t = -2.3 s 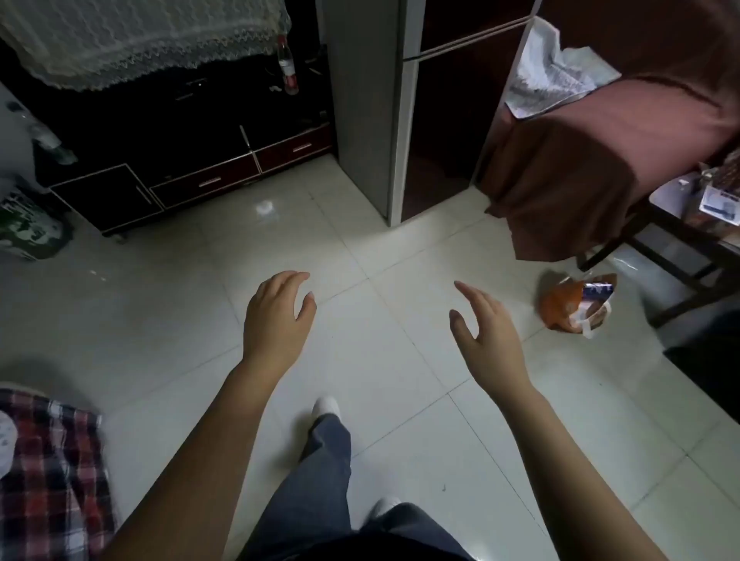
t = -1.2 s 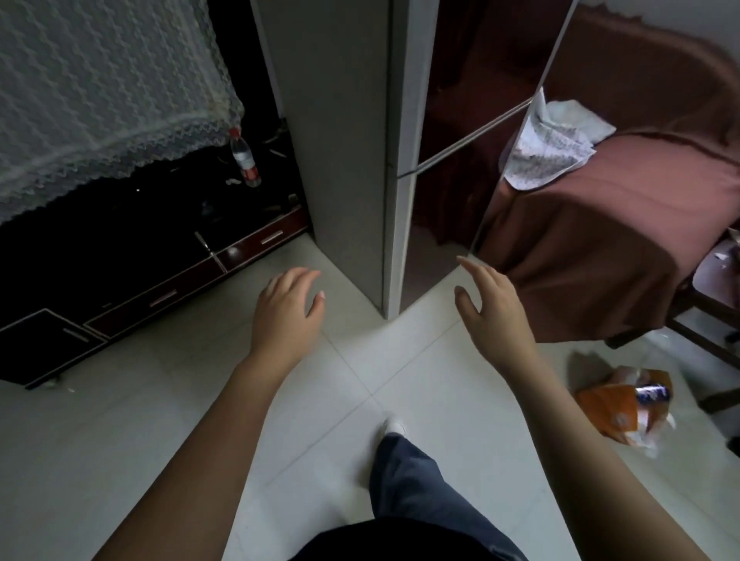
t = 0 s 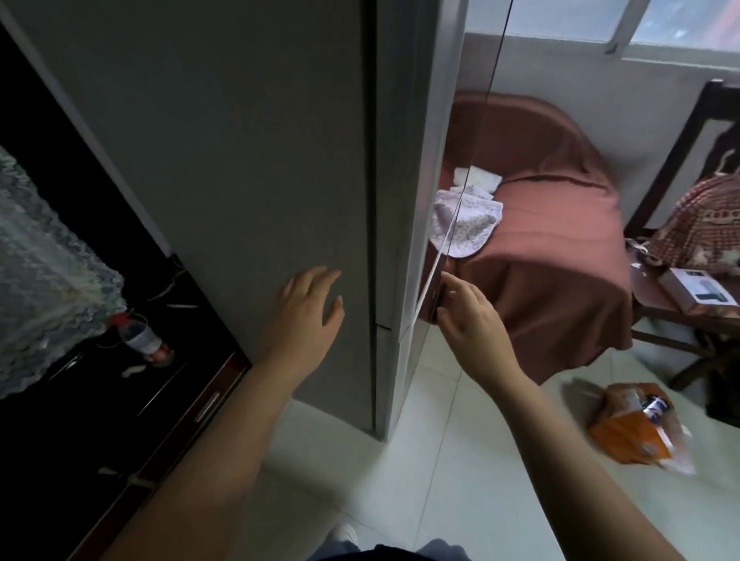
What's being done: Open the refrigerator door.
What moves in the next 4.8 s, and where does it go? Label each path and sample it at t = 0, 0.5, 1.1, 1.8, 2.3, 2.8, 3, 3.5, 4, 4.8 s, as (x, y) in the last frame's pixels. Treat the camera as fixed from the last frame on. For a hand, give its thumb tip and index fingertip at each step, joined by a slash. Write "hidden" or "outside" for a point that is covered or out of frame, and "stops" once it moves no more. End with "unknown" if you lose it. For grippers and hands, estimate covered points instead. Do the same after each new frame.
upper refrigerator door: (445, 145) (445, 145) (441, 63) (450, 27) (595, 22) (709, 12) outside outside outside outside
left hand: (337, 297)/(333, 271) (326, 213)/(321, 165) (342, 169)/(327, 84) (349, 166)/(335, 84) (455, 165)/(464, 80) (559, 116)/(581, 4) (583, 106)/outside (636, 90)/(710, 11) outside outside
right hand: (442, 309)/(442, 272) (428, 239)/(450, 189) (395, 168)/(463, 63) (402, 172)/(466, 66) (568, 189)/(657, 82) outside outside outside outside outside

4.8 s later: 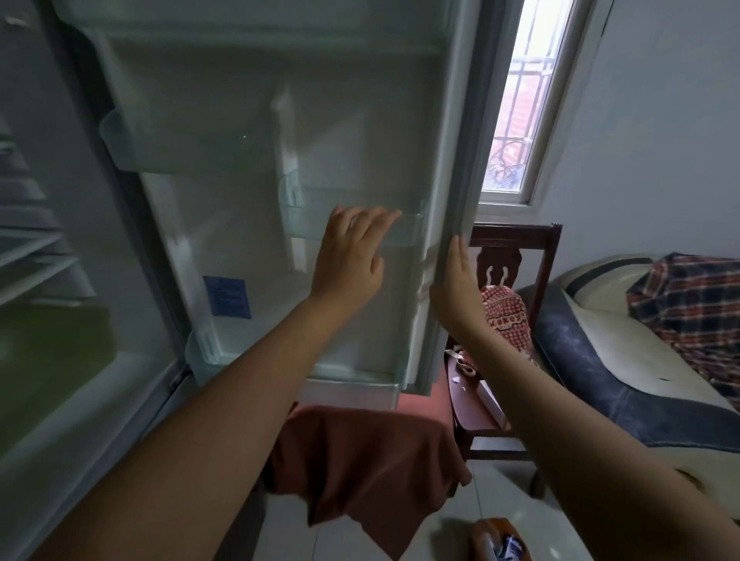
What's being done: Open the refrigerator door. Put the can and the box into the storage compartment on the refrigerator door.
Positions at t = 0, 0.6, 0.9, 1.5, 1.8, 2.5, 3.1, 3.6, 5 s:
upper refrigerator door: (301, 179) (302, 207) stops
blue Pepsi can: (509, 548) (509, 548) (509, 548) (509, 548) (509, 548) (509, 548) (514, 548) (511, 535) (501, 514)
small orange and white carton: hidden outside outside outside outside outside outside outside (556, 551)
left hand: (368, 252)/(391, 208) (442, 284)/(460, 248) (486, 390)/(500, 369) (561, 479)/(557, 465) (573, 525)/(579, 506) outside outside/(504, 529) (516, 553)/(500, 521) (508, 531)/(488, 500)
right hand: (442, 281)/(456, 231) (482, 316)/(490, 279) (563, 419)/(572, 386) (692, 559)/(688, 525) outside/(695, 539) outside outside outside outside/(566, 554)

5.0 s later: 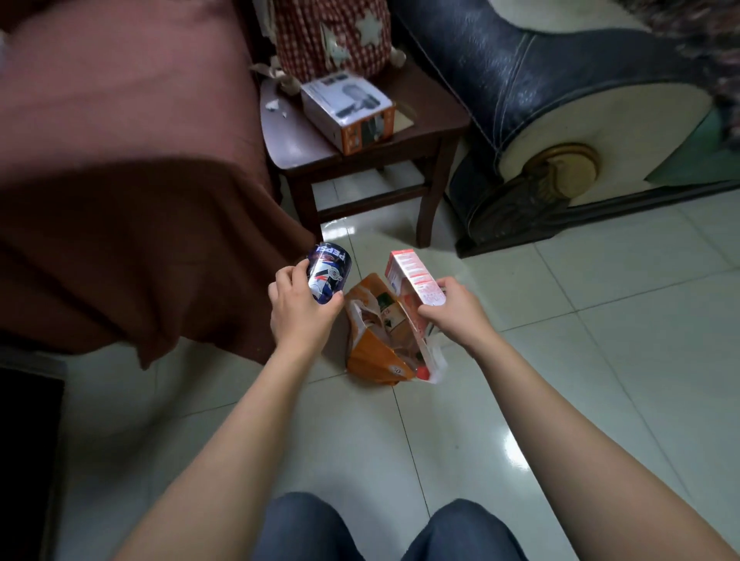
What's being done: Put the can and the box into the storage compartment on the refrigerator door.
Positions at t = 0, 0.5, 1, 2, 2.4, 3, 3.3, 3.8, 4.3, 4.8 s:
blue Pepsi can: (327, 271) outside hidden hidden hidden hidden hidden hidden hidden hidden
small orange and white carton: (415, 289) outside hidden hidden hidden hidden hidden hidden hidden hidden
left hand: (338, 289)/(304, 259) outside unknown

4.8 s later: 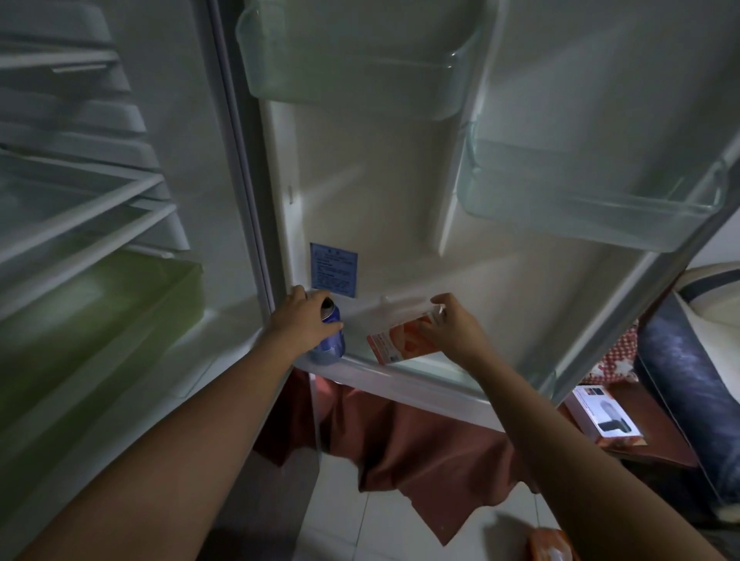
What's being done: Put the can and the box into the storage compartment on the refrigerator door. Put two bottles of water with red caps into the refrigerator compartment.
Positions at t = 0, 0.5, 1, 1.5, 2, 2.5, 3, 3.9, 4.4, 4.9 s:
small orange and white carton: (405, 338) (403, 337) (387, 336) (379, 329) (382, 330) (382, 330) (382, 330) hidden hidden hidden
left hand: (343, 322)/(326, 291) (338, 327)/(321, 289) (331, 323)/(317, 283) (328, 324)/(317, 284) (326, 322)/(315, 283) (383, 334)/(370, 308) (671, 543)/(641, 486) outside outside outside
right hand: (413, 316)/(431, 299) (408, 318)/(424, 301) (388, 328)/(398, 301) (395, 334)/(397, 300) (396, 336)/(408, 304) (465, 358)/(471, 324) outside outside outside outside

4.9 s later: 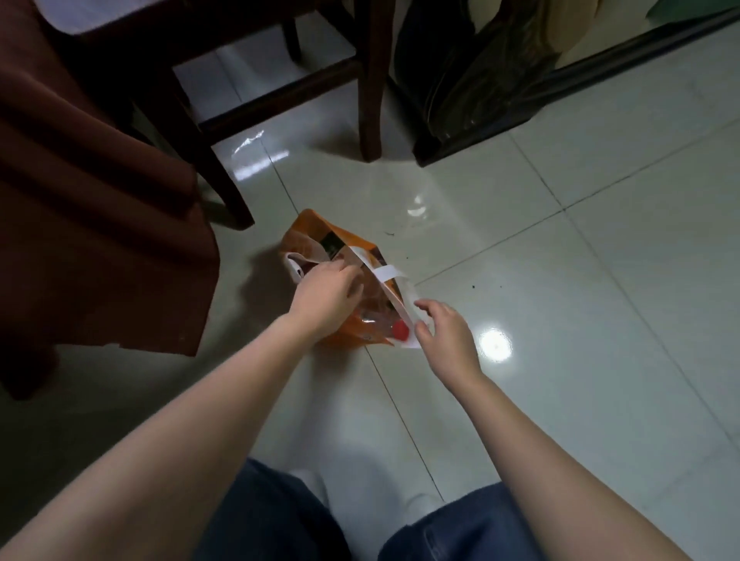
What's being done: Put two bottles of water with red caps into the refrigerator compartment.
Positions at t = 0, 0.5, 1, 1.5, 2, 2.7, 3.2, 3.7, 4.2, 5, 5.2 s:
water bottle with red cap: hidden (332, 299) (325, 291) (320, 289) (315, 293) (307, 285) (305, 270) outside hidden hidden hidden
water bottle with red cap: (376, 323) (376, 323) (376, 323) (355, 322) (360, 322) (349, 304) (357, 276) (444, 8) hidden hidden hidden
left hand: (359, 281)/(360, 274) (347, 326)/(357, 312) (338, 297)/(344, 285) (327, 281)/(327, 271) (323, 285)/(325, 272) (317, 272)/(313, 256) (312, 250)/(304, 232) (209, 32)/outside unknown
right hand: (418, 316)/(416, 299) (403, 301)/(400, 285) (378, 306)/(373, 291) (384, 329)/(380, 320) (388, 334)/(388, 324) (366, 311)/(370, 312) (364, 263)/(367, 240) outside unknown

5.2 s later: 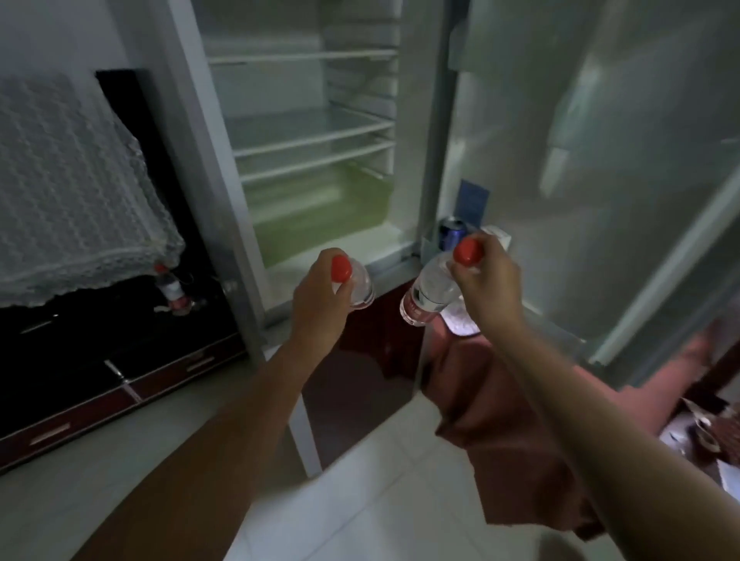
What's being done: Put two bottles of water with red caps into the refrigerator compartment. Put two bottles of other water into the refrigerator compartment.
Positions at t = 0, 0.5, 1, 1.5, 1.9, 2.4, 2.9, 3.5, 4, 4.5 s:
water bottle with red cap: (356, 285) (308, 119) (306, 91) (274, 100) (251, 106) (228, 106) (231, 104) (236, 116) (236, 116) hidden
water bottle with red cap: (434, 287) (380, 130) (353, 83) (310, 93) (281, 99) (254, 106) (259, 103) (262, 115) (262, 115) hidden
left hand: (351, 271)/(346, 256) (309, 132)/(295, 107) (307, 102)/(298, 87) (284, 119)/(273, 101) (266, 136)/(251, 113) (244, 131)/(224, 114) (251, 127)/(235, 112) (300, 141)/(296, 140) (418, 273)/(418, 261) (633, 436)/(626, 419)
right hand: (449, 262)/(462, 244) (402, 112)/(414, 94) (367, 78)/(376, 60) (318, 110)/(326, 92) (287, 120)/(282, 103) (261, 136)/(254, 105) (266, 130)/(258, 113) (343, 147)/(336, 131) (472, 302)/(475, 284) outside

